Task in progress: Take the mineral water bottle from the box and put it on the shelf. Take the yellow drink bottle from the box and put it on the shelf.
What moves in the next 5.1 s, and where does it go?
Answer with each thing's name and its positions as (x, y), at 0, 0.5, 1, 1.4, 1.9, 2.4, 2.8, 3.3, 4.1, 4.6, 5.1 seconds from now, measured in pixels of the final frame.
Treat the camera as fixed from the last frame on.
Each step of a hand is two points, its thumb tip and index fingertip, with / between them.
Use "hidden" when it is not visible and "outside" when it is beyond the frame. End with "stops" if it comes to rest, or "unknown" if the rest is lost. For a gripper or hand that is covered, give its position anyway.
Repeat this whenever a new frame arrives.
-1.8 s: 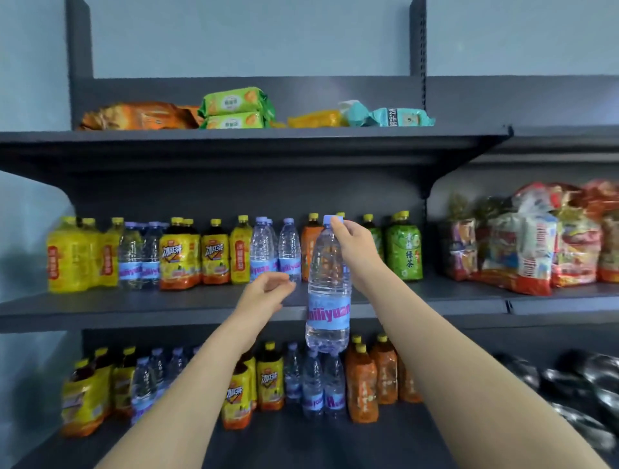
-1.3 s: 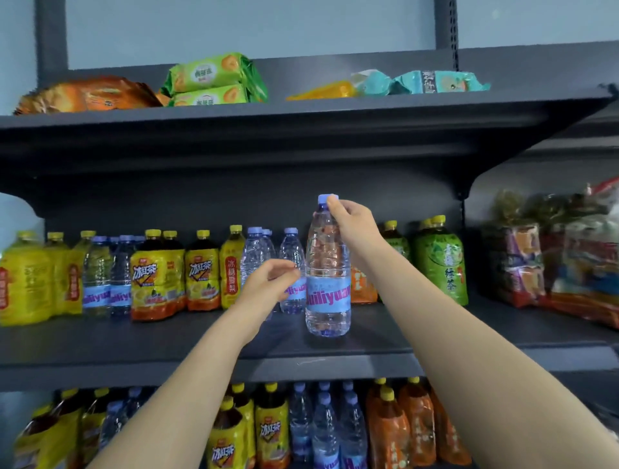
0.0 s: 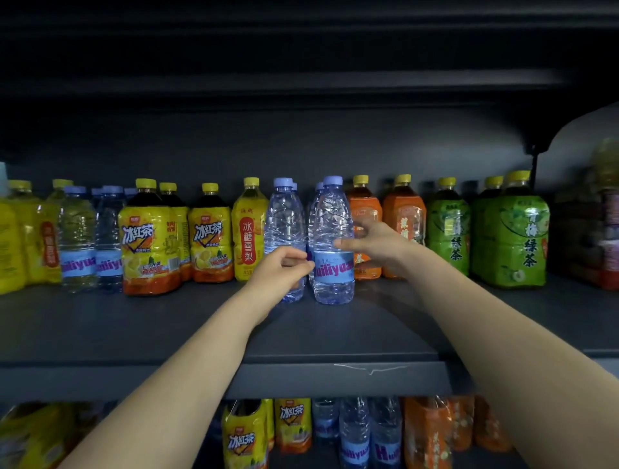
clear mineral water bottle with blue cap: (332, 242) (324, 241) (324, 240) (323, 239) (327, 230) stops
left hand: (312, 261)/(309, 254) (304, 259)/(301, 254) (305, 258)/(299, 253) (298, 267)/(293, 262) (248, 301)/(245, 295) outside unknown
right hand: (331, 241)/(341, 223) (323, 248)/(336, 225) (328, 248)/(340, 222) (331, 264)/(337, 255) (345, 296)/(350, 293) (189, 452)/(196, 374) unknown

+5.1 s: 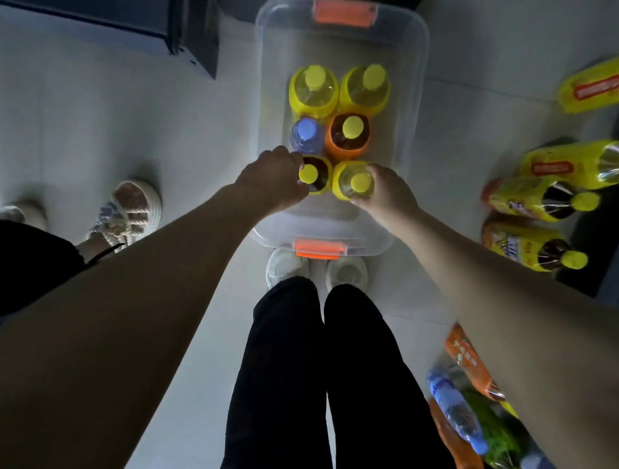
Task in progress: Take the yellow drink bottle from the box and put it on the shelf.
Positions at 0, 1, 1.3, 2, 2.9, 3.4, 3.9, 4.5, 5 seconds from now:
yellow pear drink bottle with red label: (353, 181) (369, 175) (423, 155) hidden hidden hidden hidden hidden hidden
left hand: (303, 183)/(298, 162) (313, 165)/(307, 139) (359, 122)/(345, 83) unknown
right hand: (348, 199)/(364, 166) (377, 177)/(390, 150) (464, 152)/(490, 108) unknown

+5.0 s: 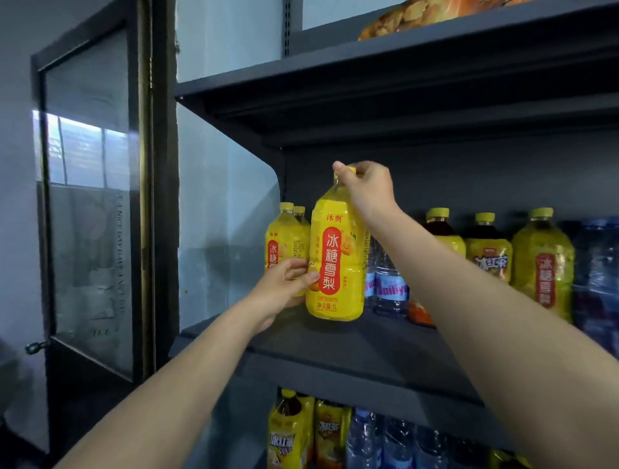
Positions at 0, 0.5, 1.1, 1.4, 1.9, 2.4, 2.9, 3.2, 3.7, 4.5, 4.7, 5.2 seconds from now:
yellow pear drink bottle with red label: (338, 248) (321, 262) (322, 260) stops
left hand: (319, 272)/(313, 262) (308, 281)/(301, 270) (309, 280)/(300, 270) (310, 275)/(301, 270) (309, 270)/(301, 274) (310, 277)/(302, 276) (296, 268)/(293, 268) (282, 281)/(278, 282) (206, 417)/(191, 425) unknown
right hand: (335, 160)/(339, 173) (315, 196)/(325, 204) (313, 236)/(331, 216) (312, 237)/(334, 215) (311, 236)/(332, 217) (316, 239)/(336, 216) (325, 243)/(344, 229) (324, 274)/(339, 258) (285, 361)/(290, 325) unknown

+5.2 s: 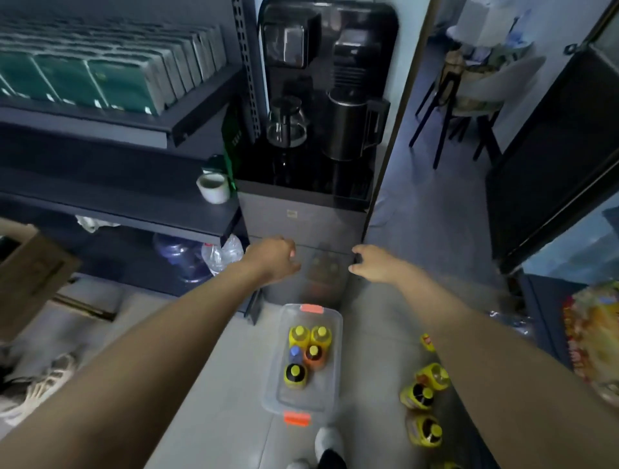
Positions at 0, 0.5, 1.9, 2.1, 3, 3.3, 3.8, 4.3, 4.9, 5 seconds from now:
iced tea bottle with yellow label: (296, 375) (296, 375) (291, 370) (294, 369) (346, 292) (377, 232) (556, 118) hidden hidden hidden
left hand: (296, 260)/(291, 252) (299, 326)/(294, 318) (275, 372)/(275, 365) (277, 370)/(278, 363) (324, 308)/(320, 299) (354, 257)/(346, 245) (469, 171)/(459, 152) outside unknown
right hand: (350, 265)/(355, 249) (336, 326)/(338, 311) (292, 373)/(296, 363) (296, 371)/(300, 361) (356, 278)/(362, 275) (393, 206)/(405, 204) outside unknown

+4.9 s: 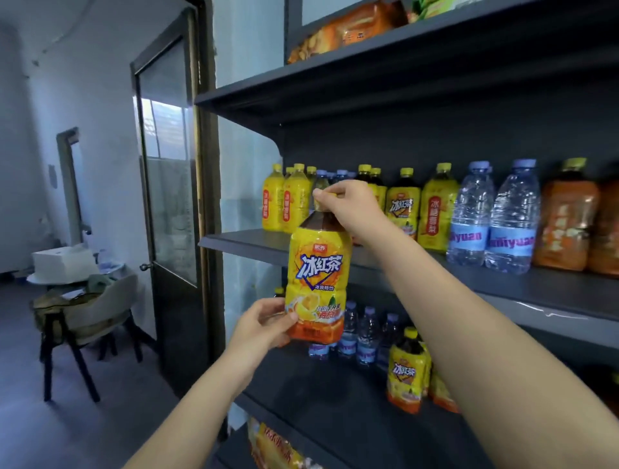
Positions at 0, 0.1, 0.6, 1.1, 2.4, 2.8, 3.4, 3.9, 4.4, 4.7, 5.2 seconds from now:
iced tea bottle with yellow label: (318, 273) (331, 257) (373, 195) (386, 214) (394, 212) (395, 210) (390, 209) (391, 209) (391, 209) (391, 209) hidden
left hand: (296, 314)/(289, 303) (307, 295)/(303, 286) (348, 227)/(342, 220) (371, 239)/(365, 232) (382, 229)/(373, 229) (382, 230)/(374, 231) (369, 235)/(366, 234) (321, 223)/(319, 226) (240, 276)/(235, 281) (115, 348)/(103, 357) outside
right hand: (310, 187)/(316, 199) (324, 173)/(327, 186) (372, 119)/(377, 129) (382, 157)/(392, 159) (388, 203)/(414, 182) (389, 203)/(413, 183) (388, 207)/(407, 201) (367, 220)/(388, 208) (309, 263)/(318, 251) (224, 309)/(234, 291) outside

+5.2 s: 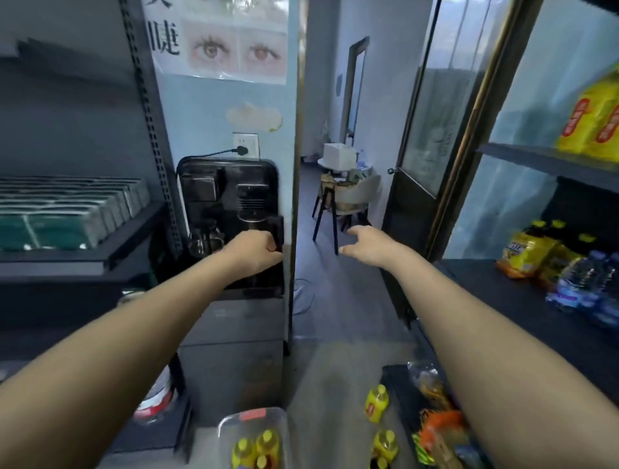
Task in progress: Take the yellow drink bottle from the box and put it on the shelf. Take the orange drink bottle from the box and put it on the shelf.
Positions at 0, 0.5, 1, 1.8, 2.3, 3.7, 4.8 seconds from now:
orange drink bottle with yellow cap: (263, 463) (263, 463) (263, 463) (263, 463) (258, 464) (263, 399) (415, 259)
left hand: (282, 252)/(272, 255) (213, 318)/(208, 313) (226, 367)/(220, 363) (228, 456)/(226, 457) outside (243, 423)/(240, 418) (365, 284)/(366, 273)
right hand: (339, 245)/(350, 230) (258, 313)/(273, 293) (263, 362)/(272, 351) (261, 448)/(269, 439) outside/(261, 460) (265, 379)/(271, 372) (464, 121)/(480, 128)

